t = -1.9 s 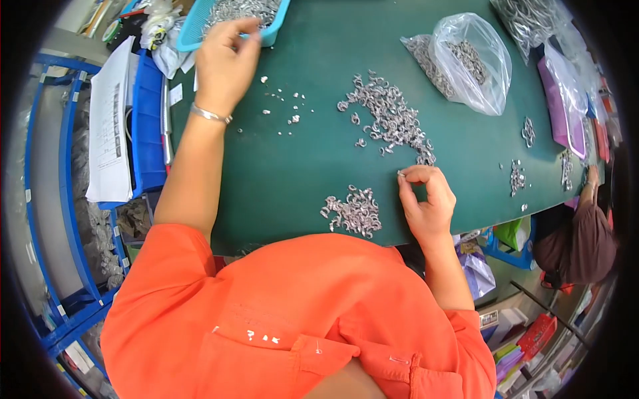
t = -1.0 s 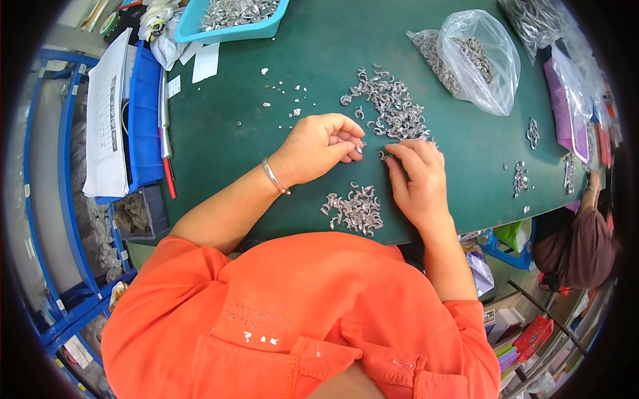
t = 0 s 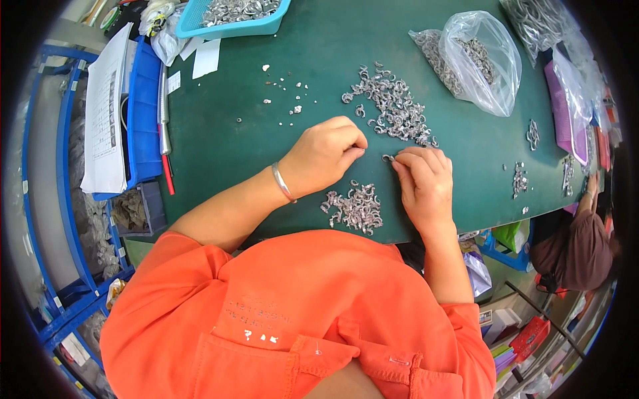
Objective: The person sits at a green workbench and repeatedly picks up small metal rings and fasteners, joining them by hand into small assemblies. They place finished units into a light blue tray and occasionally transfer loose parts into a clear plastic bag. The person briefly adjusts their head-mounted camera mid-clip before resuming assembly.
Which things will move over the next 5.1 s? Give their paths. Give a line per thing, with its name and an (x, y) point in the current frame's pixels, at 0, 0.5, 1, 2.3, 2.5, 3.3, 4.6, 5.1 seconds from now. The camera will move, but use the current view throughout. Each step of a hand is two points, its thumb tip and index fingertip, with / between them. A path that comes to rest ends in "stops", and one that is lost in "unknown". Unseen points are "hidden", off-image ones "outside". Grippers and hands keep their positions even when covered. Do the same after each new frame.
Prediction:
left hand: (356, 150)/(361, 146) (363, 151)/(367, 143) (356, 181)/(369, 174) (357, 150)/(361, 148) (353, 138)/(355, 138) stops
right hand: (398, 163)/(401, 160) (387, 166)/(387, 158) (427, 180)/(440, 156) (405, 158)/(403, 148) (400, 172)/(399, 164) (407, 148)/(407, 146) (386, 166)/(385, 161) (382, 191)/(377, 183)

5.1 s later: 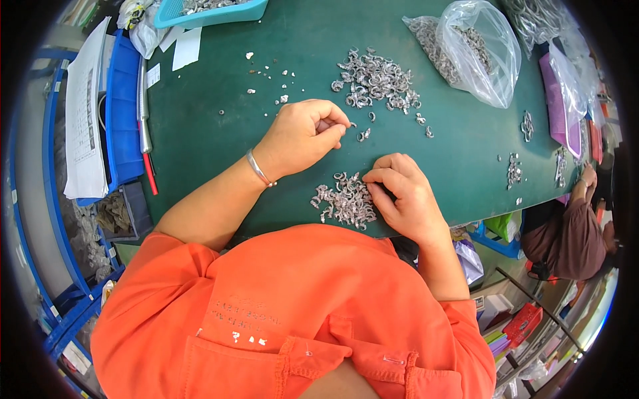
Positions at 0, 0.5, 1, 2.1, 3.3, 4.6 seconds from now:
left hand: (341, 127)/(343, 126) (341, 128)/(344, 124) (346, 138)/(351, 127) (230, 7)/outside (330, 122)/(334, 114) (348, 124)/(353, 115)
right hand: (375, 183)/(370, 175) (371, 143)/(370, 134) (371, 168)/(367, 156) (427, 141)/(419, 115) (401, 166)/(394, 157) (395, 137)/(395, 130)

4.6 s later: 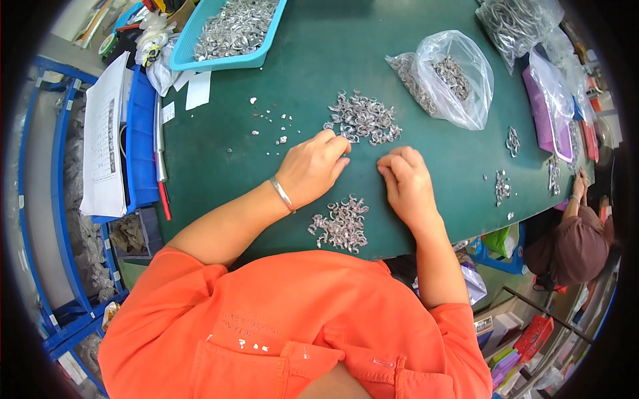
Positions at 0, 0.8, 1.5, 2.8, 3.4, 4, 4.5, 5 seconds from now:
left hand: (340, 160)/(344, 152) (284, 135)/(291, 131) stops
right hand: (383, 168)/(382, 162) (388, 172)/(377, 161) (364, 184)/(360, 177) (393, 175)/(389, 167) (402, 183)/(405, 180) (412, 173)/(413, 169) (405, 168)/(408, 163) (374, 214)/(373, 205)

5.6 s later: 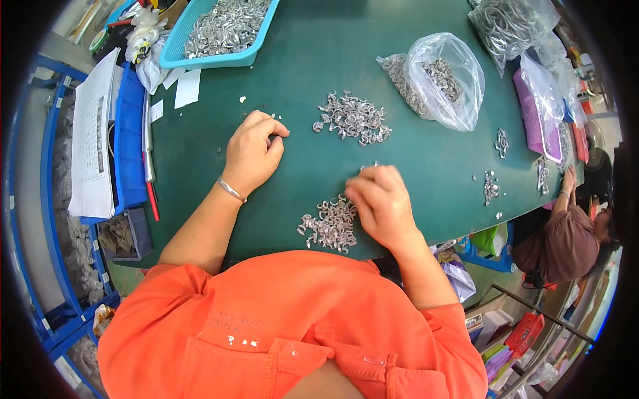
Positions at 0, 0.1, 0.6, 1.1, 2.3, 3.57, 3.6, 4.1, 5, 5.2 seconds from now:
left hand: (276, 137)/(282, 134) (275, 137)/(282, 134) (276, 138)/(282, 133) (276, 138)/(282, 133) (293, 142)/(295, 137) (370, 164)/(376, 155) (370, 164)/(375, 155) (339, 161)/(344, 157) (331, 170)/(336, 166) (345, 167)/(351, 162)
right hand: (354, 190)/(354, 183) (357, 183)/(357, 175) (356, 195)/(342, 181) (388, 169)/(375, 157) (366, 184)/(370, 179) (382, 173)/(392, 168) (383, 173)/(392, 168) (366, 196)/(376, 187) (388, 159)/(377, 145) (386, 169)/(385, 160)

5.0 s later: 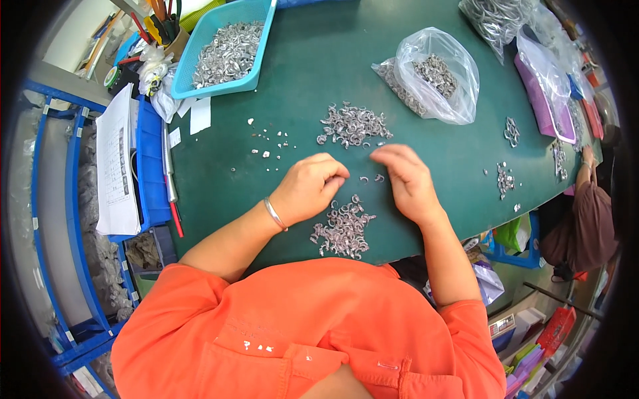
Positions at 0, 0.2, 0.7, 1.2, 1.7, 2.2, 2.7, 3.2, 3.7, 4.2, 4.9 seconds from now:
left hand: (340, 179)/(344, 175) (353, 176)/(358, 170) (347, 209)/(346, 203) (345, 209)/(343, 206) (339, 151)/(348, 145) (343, 156)/(349, 152) (342, 162)/(345, 156) (343, 154)/(345, 146) (349, 170)/(350, 165) (338, 199)/(343, 198) (340, 180)/(342, 174)
right hand: (395, 164)/(381, 151) (394, 174)/(392, 165) (380, 188)/(384, 183) (375, 192)/(369, 183) (392, 157)/(380, 148) (379, 169)/(380, 165) (370, 178)/(369, 169) (377, 168)/(377, 160) (392, 172)/(385, 167) (388, 184)/(384, 179) (368, 180)/(368, 171)

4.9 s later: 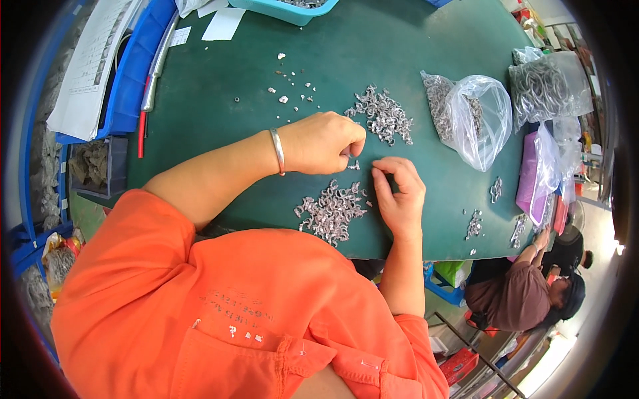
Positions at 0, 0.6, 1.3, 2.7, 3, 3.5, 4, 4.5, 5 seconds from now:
pile of small metal rings: (332, 211) (332, 211) (365, 182) (346, 193) (352, 175) (356, 184) hidden hidden hidden
left hand: (343, 159)/(348, 155) (342, 163)/(348, 160) (351, 129)/(351, 129) (355, 118)/(351, 114) (353, 113)/(349, 110) (345, 117)/(343, 116) (349, 118)/(346, 116) (345, 119)/(343, 116) (346, 112)/(358, 98)
right hand: (369, 172)/(375, 164) (333, 233)/(342, 190) (364, 156)/(360, 157) (328, 193)/(337, 175) (336, 173)/(345, 165) (341, 171)/(353, 181) (493, 114)/(494, 122) (507, 135)/(512, 129) (467, 143)/(475, 132)

